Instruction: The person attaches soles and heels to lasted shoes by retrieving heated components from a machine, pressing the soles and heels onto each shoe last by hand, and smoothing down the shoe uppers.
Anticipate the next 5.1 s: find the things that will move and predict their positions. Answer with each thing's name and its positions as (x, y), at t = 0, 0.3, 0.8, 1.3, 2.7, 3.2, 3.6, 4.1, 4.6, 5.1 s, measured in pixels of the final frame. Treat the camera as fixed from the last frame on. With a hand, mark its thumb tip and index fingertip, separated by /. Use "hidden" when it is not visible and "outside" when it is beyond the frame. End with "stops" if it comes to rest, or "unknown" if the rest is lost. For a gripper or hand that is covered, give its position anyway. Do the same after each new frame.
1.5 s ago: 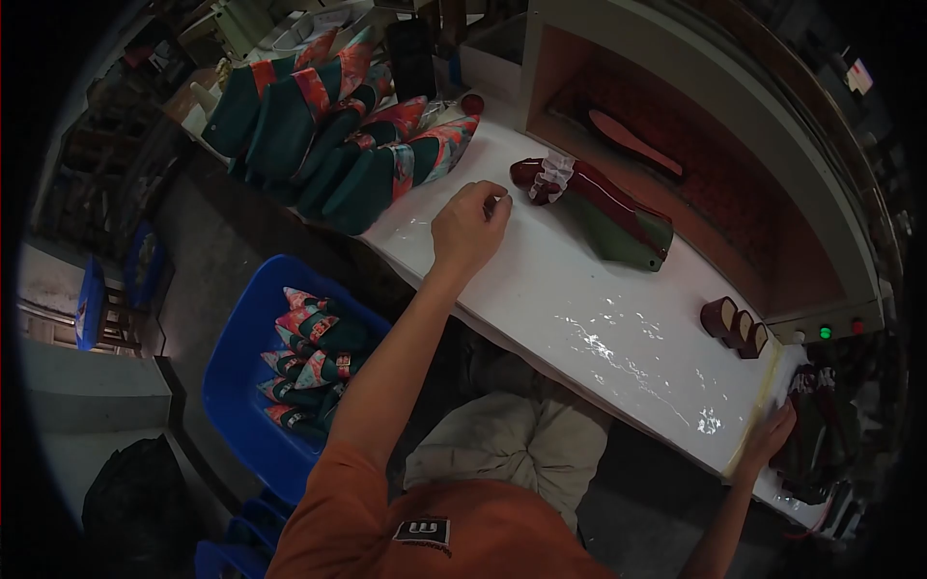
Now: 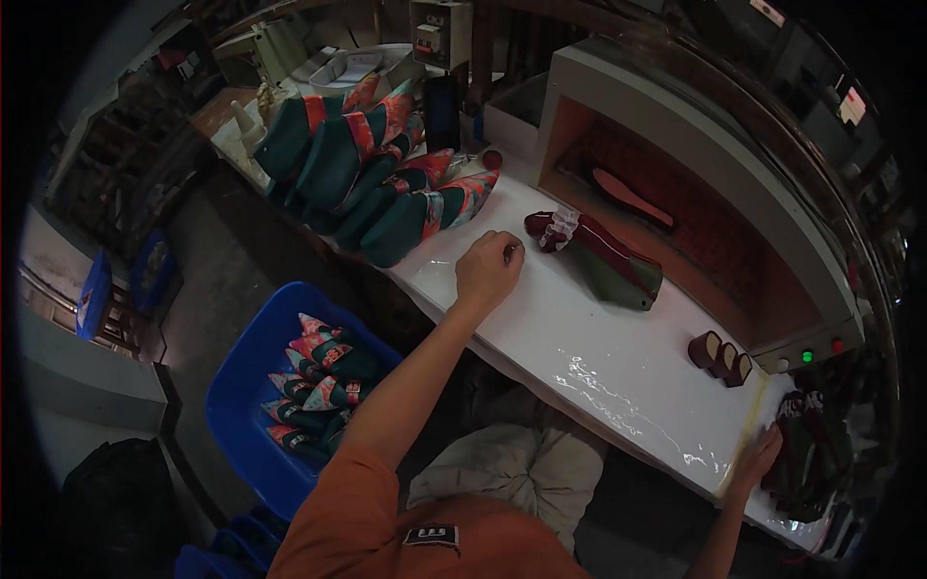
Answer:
right hand: (773, 430)/(774, 425) (773, 430)/(774, 426) (771, 428)/(773, 423) (772, 428)/(774, 422) (773, 427)/(774, 422) (765, 427)/(740, 380) (804, 488)/(635, 460) (817, 551)/outside (781, 446)/(770, 410) (766, 440)/(757, 422)

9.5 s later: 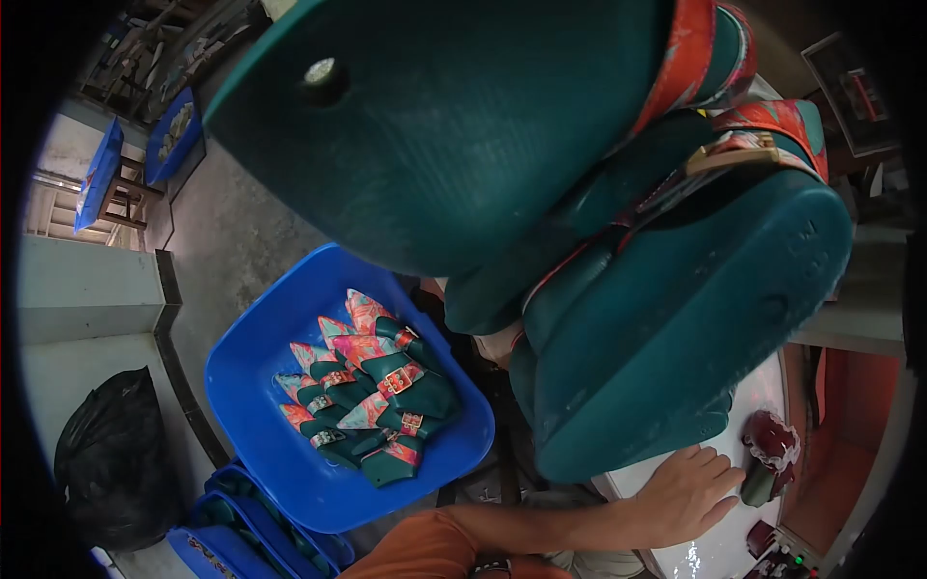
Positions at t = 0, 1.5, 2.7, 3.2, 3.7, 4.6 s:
left hand: (726, 503)/(737, 475) (720, 494)/(732, 469) (723, 481)/(729, 465) (709, 504)/(715, 489) outside outside
right hand: (731, 578)/outside outside/(738, 575) outside outside outside outside

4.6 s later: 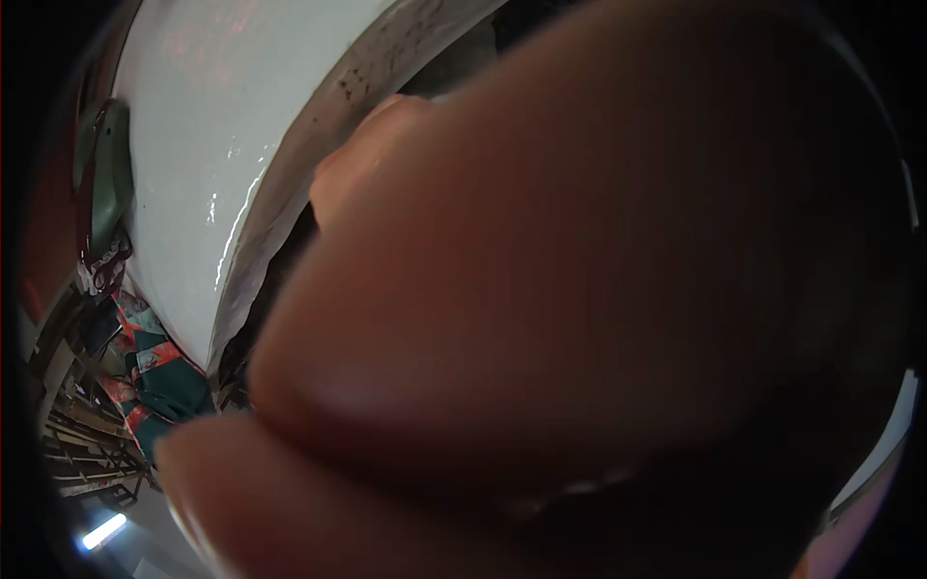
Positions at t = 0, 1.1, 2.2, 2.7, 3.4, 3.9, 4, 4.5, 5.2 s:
burgundy shoe with lace bow on green last: (103, 195) (103, 195) (103, 195) (103, 195) (113, 244) (145, 260) (149, 255) (150, 272) (157, 318)
left hand: (464, 171)/(494, 166) (358, 168)/(410, 151) (136, 316)/(132, 290) (91, 299)/(132, 244) (122, 315)/(112, 289) (127, 312)/(121, 284) (129, 308)/(124, 279) (126, 319)/(120, 291) (134, 340)/(132, 314)
right hand: (655, 216)/(680, 372) (309, 82)/(471, 289) unknown

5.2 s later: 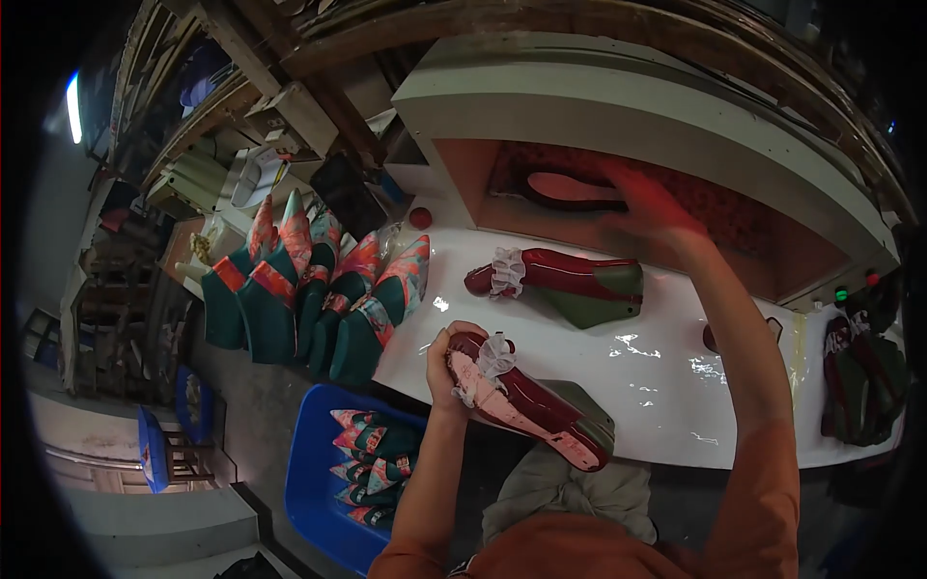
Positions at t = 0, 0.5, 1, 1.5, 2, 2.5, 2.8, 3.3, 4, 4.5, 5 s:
burgundy shoe with lace bow on green last: (532, 402) (533, 399) (547, 459) (562, 498) (605, 501) (598, 508) (591, 507) (571, 500) (583, 507) (564, 522) (619, 472)
black shoe sole: (571, 188) (599, 191) (669, 427) (650, 473) (602, 529) (606, 532) (598, 531) (545, 512) (542, 509) (576, 509) (614, 507)
left hand: (439, 330)/(476, 334) (437, 328)/(470, 327) (457, 389)/(493, 391) (524, 457)/(560, 451) (582, 498)/(619, 491) (610, 533)/(621, 501) (600, 523)/(607, 496) (526, 487)/(531, 465) (547, 510)/(544, 477) (532, 549)/(550, 510) (612, 529)/(599, 469)
right hand: (606, 219)/(599, 169) (632, 226)/(635, 183) (698, 462)/(702, 427) (666, 492)/(662, 473) (616, 543)/(619, 539) (616, 540)/(617, 537) (612, 537)/(614, 535) (590, 533)/(593, 532) (593, 521)/(598, 519) (554, 545)/(566, 535) (636, 512)/(650, 506)

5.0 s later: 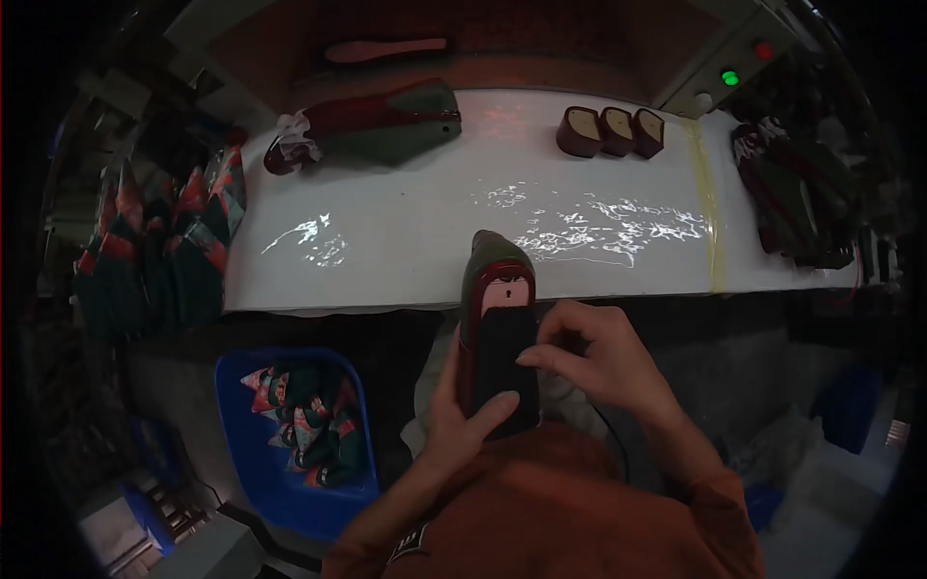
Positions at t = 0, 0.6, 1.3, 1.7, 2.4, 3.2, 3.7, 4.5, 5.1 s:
burgundy shoe with lace bow on green last: (497, 321) (491, 324) (473, 329) (480, 337) (578, 342) (570, 345) (504, 347) (584, 384) (543, 383)
black shoe sole: (505, 368) (496, 364) (484, 374) (496, 378) hidden hidden hidden hidden hidden
left hand: (510, 397)/(468, 323) (510, 398)/(471, 324) (436, 363)/(469, 345) (452, 365)/(450, 331) (514, 330)/(520, 315) (497, 322)/(509, 321) (421, 341)/(439, 340) (532, 370)/(529, 361) (510, 323)/(533, 319)
right hand: (526, 363)/(545, 351) (516, 350)/(540, 331) (499, 412)/(518, 342) (522, 390)/(529, 332) (673, 350)/(661, 313) (624, 351)/(653, 329) (563, 335)/(575, 312) (598, 314)/(604, 312) (600, 356)/(583, 335)

